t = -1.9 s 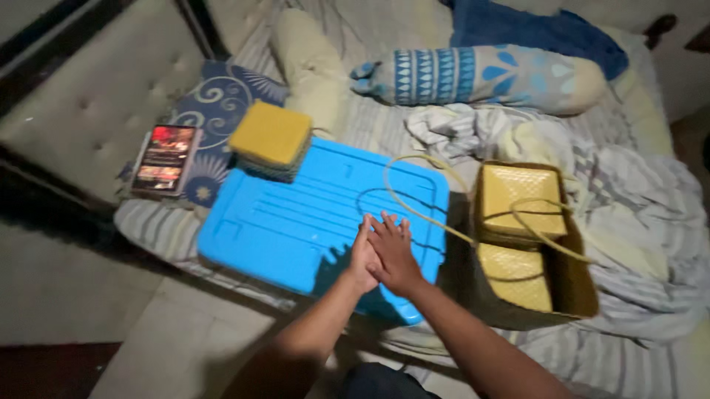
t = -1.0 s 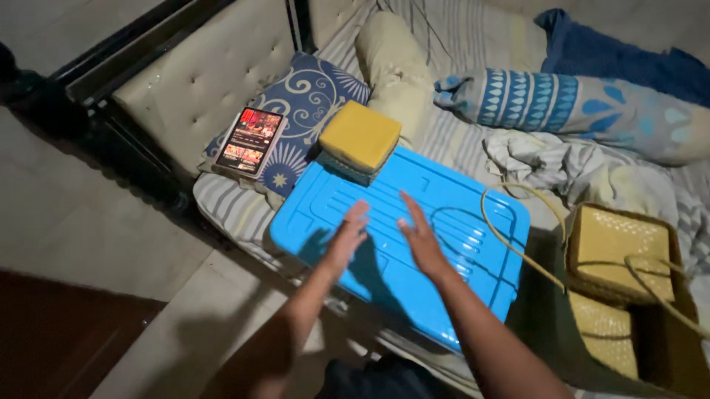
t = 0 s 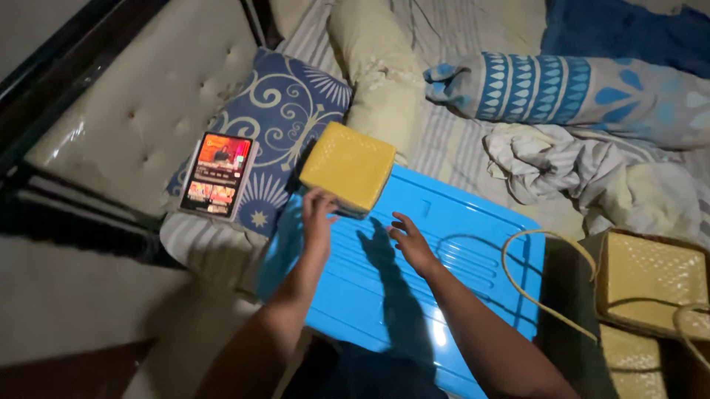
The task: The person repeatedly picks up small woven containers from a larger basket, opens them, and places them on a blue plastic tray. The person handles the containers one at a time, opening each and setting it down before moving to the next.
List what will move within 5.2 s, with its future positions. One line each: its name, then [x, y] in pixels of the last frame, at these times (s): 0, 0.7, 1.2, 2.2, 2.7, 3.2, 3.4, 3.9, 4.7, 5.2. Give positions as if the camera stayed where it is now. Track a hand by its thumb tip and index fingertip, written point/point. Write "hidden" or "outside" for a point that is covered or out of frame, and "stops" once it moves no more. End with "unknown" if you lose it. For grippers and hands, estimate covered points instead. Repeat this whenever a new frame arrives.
yellow woven lid: [347, 166] [351, 177] [382, 242] outside [671, 387] outside outside outside outside outside
left hand: [327, 199]/[323, 191] [310, 172]/[319, 172] [336, 212]/[347, 220] [561, 393]/[553, 372] [625, 332]/[599, 308] [699, 332]/[671, 309] outside/[687, 323] outside/[675, 336] outside outside
right hand: [391, 229]/[394, 215] [370, 184]/[380, 187] [418, 248]/[416, 250] outside outside outside outside outside outside outside

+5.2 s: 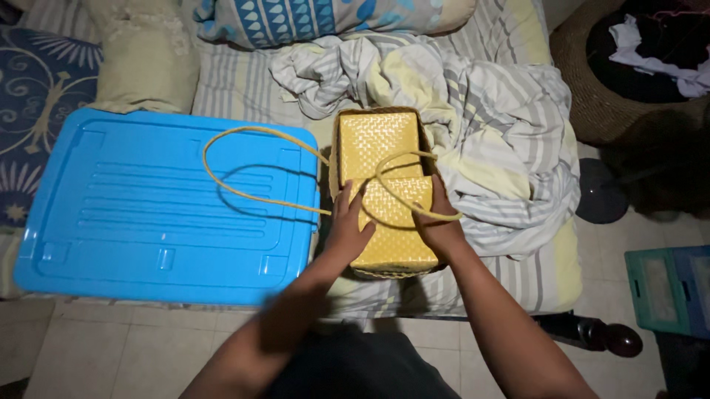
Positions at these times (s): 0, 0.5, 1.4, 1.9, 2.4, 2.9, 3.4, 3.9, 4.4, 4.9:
yellow woven lid: [395, 223] [389, 225] [391, 216] [332, 207] [224, 247] [120, 261] [136, 231] [162, 231] [128, 186] [104, 124]
left hand: [374, 224]/[362, 189] [342, 221]/[335, 207] [342, 212]/[337, 195] [272, 205]/[272, 187] [155, 254]/[158, 233] [42, 259]/[88, 245] [74, 273]/[76, 235] [83, 241]/[122, 227] [60, 186]/[85, 178] [54, 135]/[56, 118]
right hand: [414, 205]/[437, 172] [429, 210]/[432, 201] [439, 199]/[436, 197] [389, 197]/[387, 188] [266, 237]/[269, 221] [156, 280]/[137, 246] [189, 231]/[199, 204] [199, 229]/[197, 204] [168, 162]/[159, 162] [132, 133]/[138, 116]

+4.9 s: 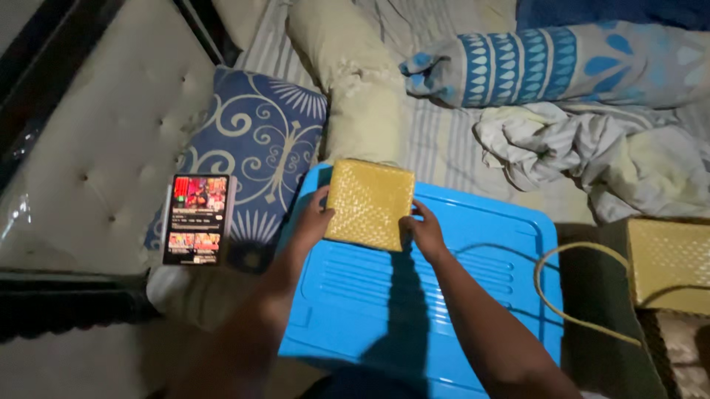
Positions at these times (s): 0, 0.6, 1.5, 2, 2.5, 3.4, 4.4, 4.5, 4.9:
checkered woven container base: [682, 352] [682, 352] [682, 352] [678, 355] [681, 356] [646, 316] [357, 275] [342, 285] [332, 292]
left hand: [332, 214]/[328, 193] [337, 213]/[327, 186] outside outside/[699, 385] outside/[693, 385] [698, 377]/[685, 332] [308, 304]/[307, 276] [291, 300]/[293, 278] [280, 298]/[279, 277]
right hand: [406, 219]/[407, 200] [400, 223]/[406, 209] outside/[709, 340] outside outside outside [405, 334]/[412, 296] [380, 337]/[388, 301] [367, 333]/[373, 307]

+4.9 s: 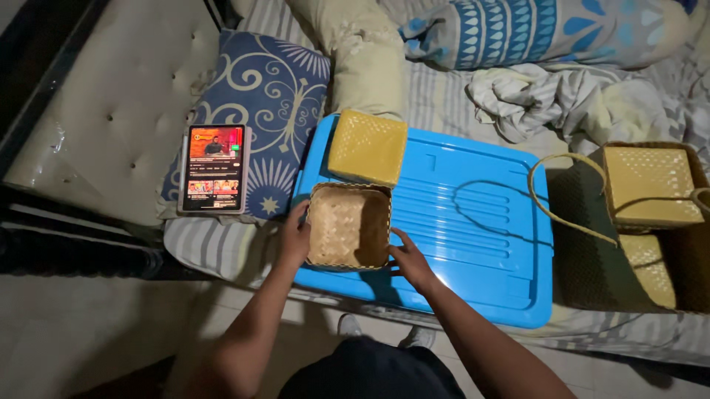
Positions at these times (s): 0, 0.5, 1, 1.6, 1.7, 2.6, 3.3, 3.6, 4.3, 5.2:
yellow woven lid: [652, 186] [652, 186] [652, 186] [652, 186] [652, 186] [652, 186] [649, 199] [634, 203] [708, 192] [598, 199]
left hand: [307, 221]/[304, 202] [305, 206]/[302, 186] [486, 282]/[499, 242] [587, 318]/[597, 283] [600, 311]/[599, 277] [708, 260]/[697, 248] [643, 222]/[612, 217] [635, 221]/[611, 219] outside/[693, 194] [592, 237]/[560, 203]
right hand: [388, 247]/[392, 229] [377, 246]/[383, 229] [458, 231]/[428, 216] [650, 316]/[586, 284] [672, 330]/[613, 296] outside outside outside/[702, 225] outside outside/[698, 239]

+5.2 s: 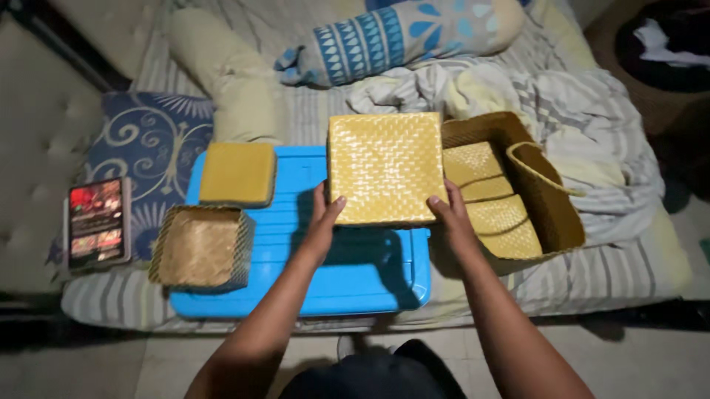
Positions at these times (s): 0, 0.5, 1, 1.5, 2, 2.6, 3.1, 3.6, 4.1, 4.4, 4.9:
yellow woven lid: [387, 167] [314, 242] [309, 250] [296, 243] [293, 229] [255, 166] [230, 136] [232, 151] [234, 157] stops
checkered woven container base: hidden hidden [309, 294] hidden hidden [295, 243] stops
left hand: [342, 198]/[330, 177] [272, 276]/[261, 263] [271, 275]/[266, 263] [258, 265]/[252, 263] [245, 260]/[237, 254] [190, 197]/[181, 183] [177, 158]/[166, 142] [188, 165]/[181, 156] [193, 161]/[179, 145] [219, 149]/[212, 118] [245, 148]/[273, 141]
right hand: [434, 200]/[437, 181] [353, 260]/[353, 242] [332, 271]/[338, 255] [312, 259]/[324, 248] [317, 241]/[321, 236] [279, 175]/[283, 168] [252, 146]/[260, 135] [248, 156]/[256, 149] [255, 160]/[269, 152] [236, 136]/[241, 130] [214, 179]/[241, 153]

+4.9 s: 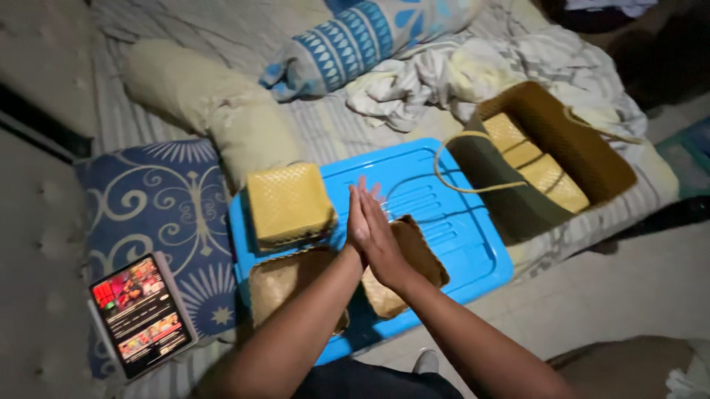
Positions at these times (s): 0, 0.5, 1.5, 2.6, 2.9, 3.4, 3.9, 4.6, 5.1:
yellow woven lid: [552, 184] [552, 184] [552, 184] [540, 197] [537, 199] [537, 198] [536, 198] [561, 173] [568, 158]
left hand: [352, 189]/[361, 174] [496, 232]/[523, 226] [581, 143]/[583, 137] [536, 178]/[508, 176] [536, 183]/[512, 188] [530, 184]/[519, 189] [522, 193]/[506, 195] [535, 170]/[515, 171] [545, 158]/[522, 158]
right hand: [358, 233]/[363, 197] [517, 278]/[516, 237] [603, 171]/[592, 151] [552, 191]/[549, 189] [546, 198]/[540, 199] [549, 182]/[546, 189] [559, 181]/[559, 188] [596, 149]/[587, 160] [600, 137]/[582, 146]

